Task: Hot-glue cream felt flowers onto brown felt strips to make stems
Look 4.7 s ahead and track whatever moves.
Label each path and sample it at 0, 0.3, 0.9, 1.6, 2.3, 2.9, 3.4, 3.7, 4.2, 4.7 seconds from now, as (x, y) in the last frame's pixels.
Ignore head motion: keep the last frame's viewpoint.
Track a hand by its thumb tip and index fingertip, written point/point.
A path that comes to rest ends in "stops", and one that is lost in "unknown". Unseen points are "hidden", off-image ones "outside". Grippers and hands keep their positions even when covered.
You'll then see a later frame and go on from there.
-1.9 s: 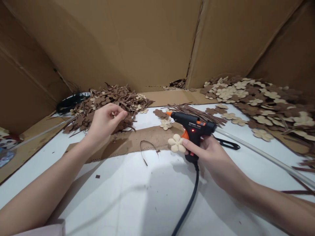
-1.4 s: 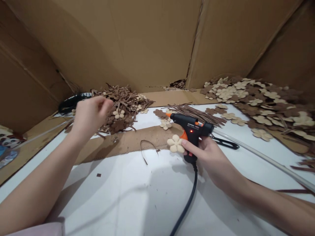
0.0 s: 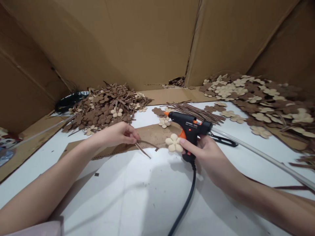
black and orange hot glue gun: (190, 128) (190, 129) (191, 129) (190, 129) (189, 130) (189, 130) (190, 130) (190, 130) (189, 131) (186, 133)
cream felt flower: (174, 143) (174, 143) (174, 144) (174, 144) (173, 145) (173, 145) (174, 145) (173, 145) (173, 145) (170, 148)
brown felt strip: (138, 142) (137, 141) (135, 149) (143, 152) (138, 147) (138, 145) (139, 143) (137, 142) (139, 144) (166, 166)
left hand: (138, 142)/(138, 142) (136, 143)/(135, 142) (134, 147)/(131, 151) (142, 146)/(140, 154) (138, 144)/(137, 145) (138, 143)/(135, 145) (139, 141)/(134, 143) (137, 140)/(133, 142) (138, 140)/(132, 144) (160, 159)/(160, 167)
right hand: (177, 137)/(180, 137) (178, 137)/(182, 140) (177, 138)/(182, 141) (177, 138)/(181, 141) (176, 139)/(180, 141) (176, 139)/(180, 142) (177, 138)/(179, 139) (177, 138)/(178, 140) (177, 139)/(176, 138) (175, 142)/(173, 140)

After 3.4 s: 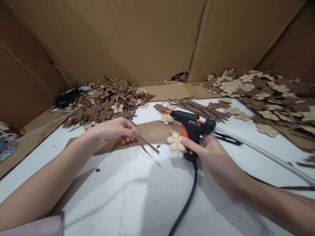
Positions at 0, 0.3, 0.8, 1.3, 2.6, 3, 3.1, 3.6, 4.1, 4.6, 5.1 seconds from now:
black and orange hot glue gun: (193, 127) (193, 127) (193, 127) (190, 130) (185, 132) (184, 134) (184, 134) (182, 134) (183, 133) stops
cream felt flower: (176, 142) (176, 142) (176, 142) (172, 145) (171, 149) (168, 151) (168, 151) (166, 151) (166, 149) (163, 150) (160, 149)
brown felt strip: (140, 139) (139, 138) (140, 140) (167, 164) (172, 163) (174, 167) (174, 167) (173, 163) (171, 158) (171, 160) (169, 158)
left hand: (140, 137)/(135, 139) (139, 136)/(134, 139) (139, 136)/(134, 141) (162, 156)/(162, 164) (165, 152)/(164, 153) (167, 153)/(164, 144) (167, 153)/(164, 144) (170, 153)/(160, 145) (169, 152)/(161, 142) (167, 153)/(159, 143) (165, 153)/(157, 142)
right hand: (180, 135)/(181, 136) (180, 135)/(181, 137) (180, 136)/(179, 135) (178, 139)/(175, 137) (174, 146)/(177, 147) (173, 149)/(173, 148) (172, 149)/(172, 148) (171, 157)/(171, 153) (173, 154)/(174, 150) (174, 152)/(177, 149) (174, 152)/(176, 149)

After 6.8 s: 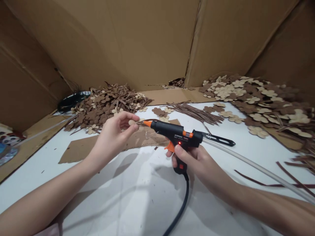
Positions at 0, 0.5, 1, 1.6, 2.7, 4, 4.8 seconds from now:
black and orange hot glue gun: (178, 136) (177, 138) (177, 139) (178, 140) (180, 140) (190, 129) (187, 130)
cream felt flower: (133, 123) (136, 125) (136, 124) (137, 124) (137, 123) (146, 133) (148, 139)
brown felt strip: (142, 122) (146, 123) (146, 123) (148, 123) (147, 121) (158, 135) (162, 142)
left hand: (140, 125)/(139, 122) (140, 127)/(141, 124) (141, 127)/(141, 124) (142, 127)/(141, 125) (142, 127)/(139, 124) (151, 137)/(145, 137) (152, 142)/(146, 134)
right hand: (173, 143)/(169, 155) (171, 145)/(169, 153) (170, 150)/(168, 154) (171, 150)/(172, 159) (172, 150)/(173, 159) (177, 137)/(173, 137) (174, 141)/(172, 132)

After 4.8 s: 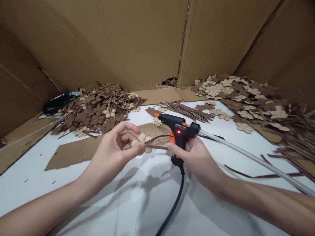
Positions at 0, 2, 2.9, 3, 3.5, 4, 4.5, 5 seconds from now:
cream felt flower: (141, 140) (102, 119) (105, 108) (105, 108) (141, 133) (140, 134) (118, 120) hidden
brown felt strip: (155, 142) (110, 125) (115, 113) (115, 113) (154, 134) (153, 139) (130, 124) hidden
left hand: (144, 143)/(138, 135) (112, 110)/(111, 117) (111, 108)/(109, 106) (110, 107)/(108, 104) (145, 133)/(141, 129) (144, 136)/(137, 135) (123, 121)/(117, 116) (98, 93)/(97, 92)
right hand: (166, 141)/(165, 132) (167, 142)/(168, 143) (167, 142)/(169, 144) (167, 142)/(169, 144) (165, 137)/(166, 134) (164, 144)/(167, 142) (165, 138)/(167, 141) (168, 131)/(169, 133)

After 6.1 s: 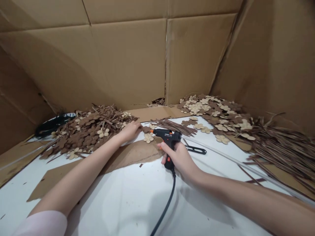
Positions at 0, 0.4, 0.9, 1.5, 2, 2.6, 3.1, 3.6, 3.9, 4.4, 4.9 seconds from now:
black and orange hot glue gun: (169, 137) (170, 138) (164, 149) (162, 161) (163, 162) stops
cream felt flower: hidden (127, 126) (130, 160) stops
left hand: (144, 130)/(144, 126) (128, 127)/(128, 130) (132, 161)/(129, 169) (129, 160)/(130, 173) (128, 159)/(124, 175) (130, 162)/(129, 172) stops
right hand: (160, 142)/(159, 145) (161, 142)/(158, 147) (155, 153)/(156, 168) (152, 169)/(157, 181) (153, 170)/(160, 184) (153, 169)/(163, 186) (153, 169)/(163, 183) (154, 169)/(164, 184) (154, 169)/(163, 184) (154, 169)/(163, 183) (153, 169)/(170, 192)

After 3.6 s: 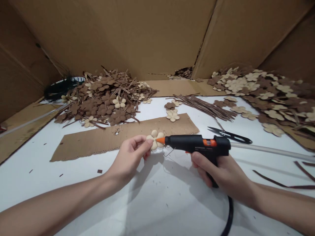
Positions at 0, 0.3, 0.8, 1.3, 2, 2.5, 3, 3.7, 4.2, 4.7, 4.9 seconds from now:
black and orange hot glue gun: (205, 146) (205, 146) (205, 146) (205, 146) (212, 131) (216, 127) (222, 119) (232, 107) (229, 113) (223, 122) (221, 121)
cream felt flower: (156, 139) (156, 139) (156, 139) (155, 139) (151, 137) (148, 132) (148, 132) (148, 132) hidden hidden hidden
brown felt strip: hidden hidden hidden hidden hidden hidden hidden hidden (188, 117) (203, 142) (199, 139)
left hand: (154, 140)/(150, 151) (154, 140)/(151, 150) (154, 140)/(150, 150) (154, 139)/(151, 149) (152, 135)/(151, 142) (131, 120)/(134, 118) (154, 78)/(155, 63) (193, 95)/(191, 102) (183, 107)/(176, 113) (183, 134)/(181, 143) (182, 133)/(179, 144)
right hand: (189, 152)/(197, 169) (189, 152)/(196, 169) (189, 152)/(195, 168) (189, 153)/(209, 180) (200, 134)/(192, 146) (204, 125)/(194, 136) (206, 121)/(204, 144) (219, 108)/(210, 118) (208, 116)/(205, 122) (203, 130)/(203, 137) (200, 130)/(200, 136)

